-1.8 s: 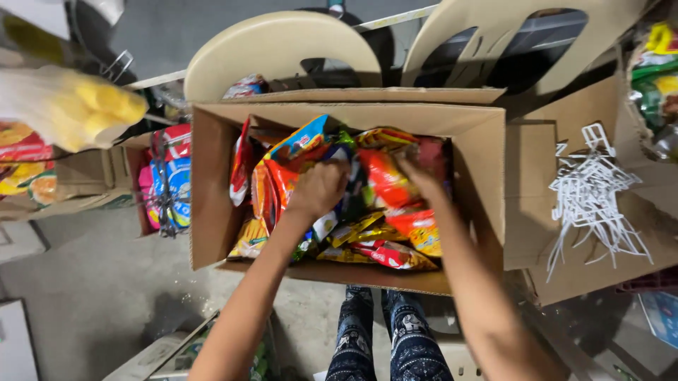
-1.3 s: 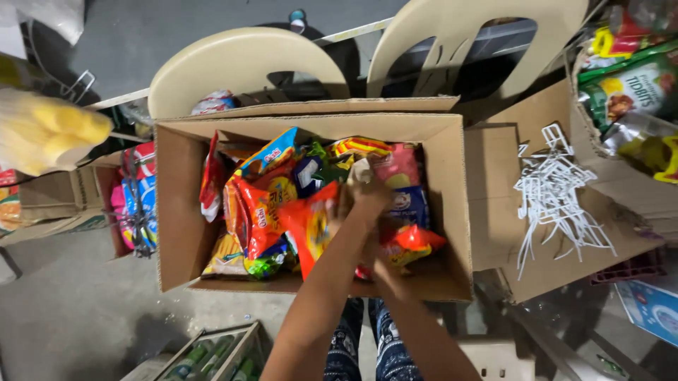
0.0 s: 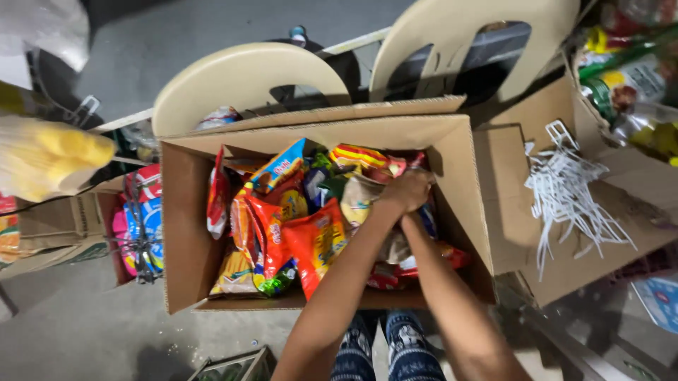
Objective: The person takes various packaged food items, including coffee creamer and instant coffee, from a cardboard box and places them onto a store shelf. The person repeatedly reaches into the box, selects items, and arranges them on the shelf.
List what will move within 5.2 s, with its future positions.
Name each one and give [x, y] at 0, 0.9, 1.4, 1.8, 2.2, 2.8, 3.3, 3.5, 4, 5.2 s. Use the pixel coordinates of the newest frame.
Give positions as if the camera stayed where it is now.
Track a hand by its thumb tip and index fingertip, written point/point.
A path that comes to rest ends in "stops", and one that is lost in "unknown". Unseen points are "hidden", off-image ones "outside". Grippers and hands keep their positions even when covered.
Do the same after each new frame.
red coffee sachet strip: [409, 165] [406, 170] [408, 157] [398, 166] [400, 172] [409, 166] [447, 160] [422, 172] [402, 188] [148, 212]
left hand: [430, 190]/[429, 183] [395, 200]/[395, 185] [410, 177]/[402, 188] [396, 175]/[395, 171] [392, 178]/[387, 166] [397, 171]/[397, 171] [371, 179]/[368, 176] [360, 174]/[359, 169] [380, 205]/[365, 181] [121, 235]/[116, 211]
right hand: [400, 182]/[400, 185] [453, 214]/[456, 209] [392, 185]/[400, 179] [398, 191]/[405, 183] [405, 183]/[417, 174] [411, 171]/[419, 170] [463, 159]/[463, 151] [444, 164]/[436, 152] [424, 187]/[412, 183] [139, 166]/[143, 152]

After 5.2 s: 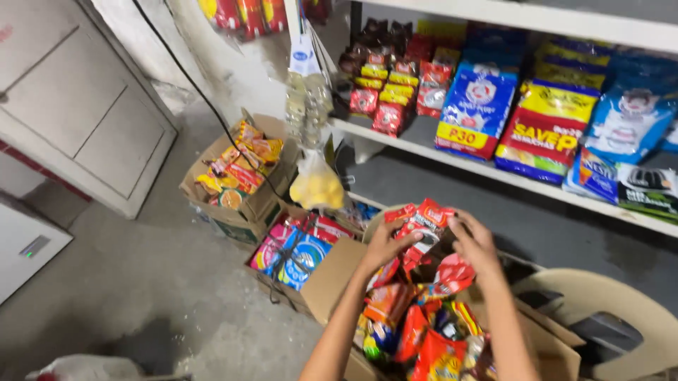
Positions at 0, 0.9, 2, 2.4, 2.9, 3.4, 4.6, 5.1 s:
red coffee sachet strip: [429, 235] [427, 145] [422, 163] [421, 155] [425, 125] [418, 137] [424, 120] [420, 118]
left hand: [418, 235]/[413, 221] [423, 71]/[420, 61] [422, 88]/[424, 73] [408, 109]/[408, 100] [447, 169]/[420, 137] [406, 162]/[398, 153] [406, 127]/[402, 113] [405, 122]/[401, 100]
right hand: [454, 218]/[451, 212] [435, 125]/[439, 121] [427, 145]/[428, 142] [428, 139]/[430, 136] [435, 109]/[438, 105] [430, 108]/[433, 100] [438, 102]/[432, 95] [417, 110]/[420, 94]

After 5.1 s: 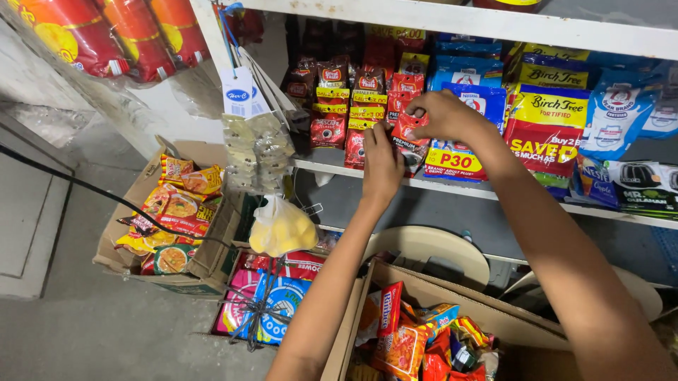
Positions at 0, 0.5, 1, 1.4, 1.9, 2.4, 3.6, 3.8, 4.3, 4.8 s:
red coffee sachet strip: [409, 140] [400, 129] [395, 131] [405, 142] stops
left hand: [396, 152]/[387, 125] [402, 170]/[411, 147] [403, 173]/[405, 147] [409, 197]/[416, 174] [495, 318]/[504, 297] outside/[542, 378] outside outside/[486, 377] outside/[472, 366] outside/[552, 342]
right hand: [408, 133]/[406, 111] [415, 130]/[399, 110] [418, 146]/[403, 106] [424, 189]/[419, 166] [518, 319]/[517, 304] [535, 364]/[529, 356] outside outside outside outside/[620, 377]

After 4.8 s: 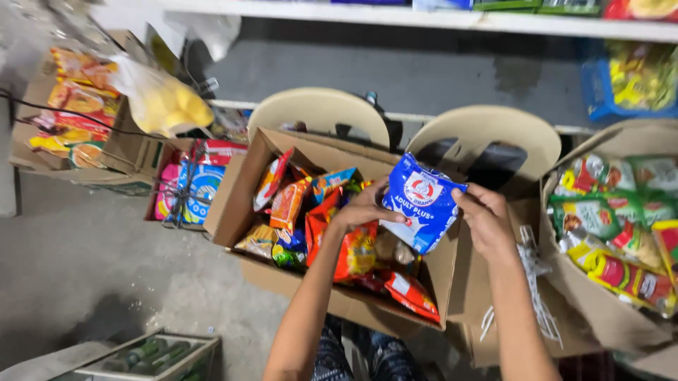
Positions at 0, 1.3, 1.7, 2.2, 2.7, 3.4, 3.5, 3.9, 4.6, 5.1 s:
blue Bear Brand milk pouch: [422, 203] [329, 212] [307, 191] [388, 185] [528, 16] outside outside outside outside outside
left hand: [403, 222]/[403, 178] [282, 184]/[316, 151] [286, 156]/[320, 126] [390, 181]/[382, 112] [489, 0]/[476, 8] outside outside outside outside outside
right hand: [454, 194]/[449, 192] [349, 219]/[341, 198] [300, 165]/[303, 139] [369, 120]/[393, 103] [581, 70]/[569, 52] outside outside outside outside outside

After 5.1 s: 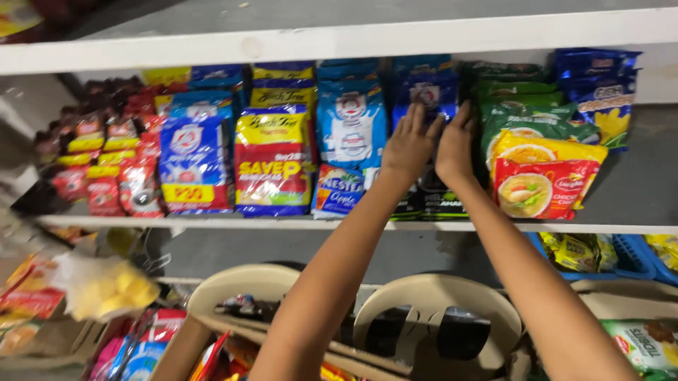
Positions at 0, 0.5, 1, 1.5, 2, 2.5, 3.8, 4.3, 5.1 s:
blue Bear Brand milk pouch: [426, 108] [419, 125] stops
orange Spicy Seafood Curls bag: outside outside outside outside outside [281, 378] [273, 355] stops
beige snack bag: outside outside outside outside [301, 351] stops
blue and orange Oishi snack bag: [267, 356] [267, 356] [267, 356] [267, 356] [267, 356] [267, 356] [379, 355] [354, 367] outside
red-orange snack bag with white label: outside outside outside outside outside outside [355, 375] [328, 373] [373, 366]
left hand: [426, 138]/[439, 112] [329, 272]/[332, 243] outside/[297, 356] outside outside outside/[325, 367] outside outside [329, 376]/[332, 373]
right hand: [448, 124]/[468, 98] [344, 308]/[353, 265] outside/[299, 373] outside outside outside/[303, 379] [357, 377]/[363, 353] [323, 374]/[336, 336] outside

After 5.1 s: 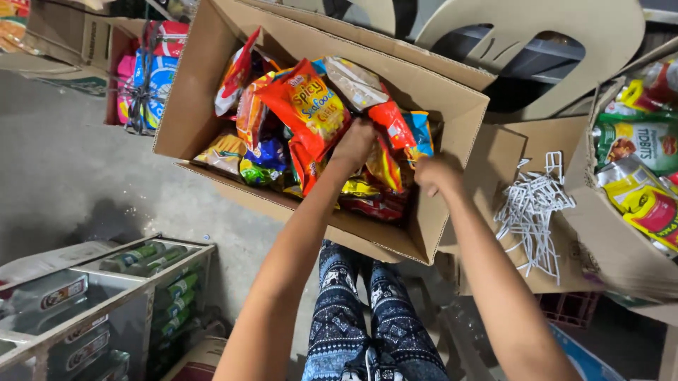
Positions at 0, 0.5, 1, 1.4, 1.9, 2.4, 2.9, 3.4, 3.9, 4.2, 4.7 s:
red Nescafe sachets with yellow top: hidden hidden hidden [422, 179] [415, 165] [394, 149] [331, 190] [283, 185] [171, 162] [121, 99] outside
left hand: [371, 143]/[373, 141] [388, 145]/[389, 148] [383, 150]/[384, 152] [363, 154]/[364, 155] [367, 152]/[394, 158] [338, 202]/[316, 170] [328, 215]/[310, 186] [163, 175]/[188, 159] [126, 158]/[164, 135] [106, 119]/[114, 88] outside
right hand: [420, 157]/[422, 159] [403, 177]/[404, 166] [409, 181]/[415, 160] [419, 170]/[418, 157] [442, 173]/[437, 167] [407, 183]/[401, 156] [355, 199]/[343, 172] [244, 148]/[246, 143] [133, 131]/[150, 121] [96, 59]/[105, 33] outside

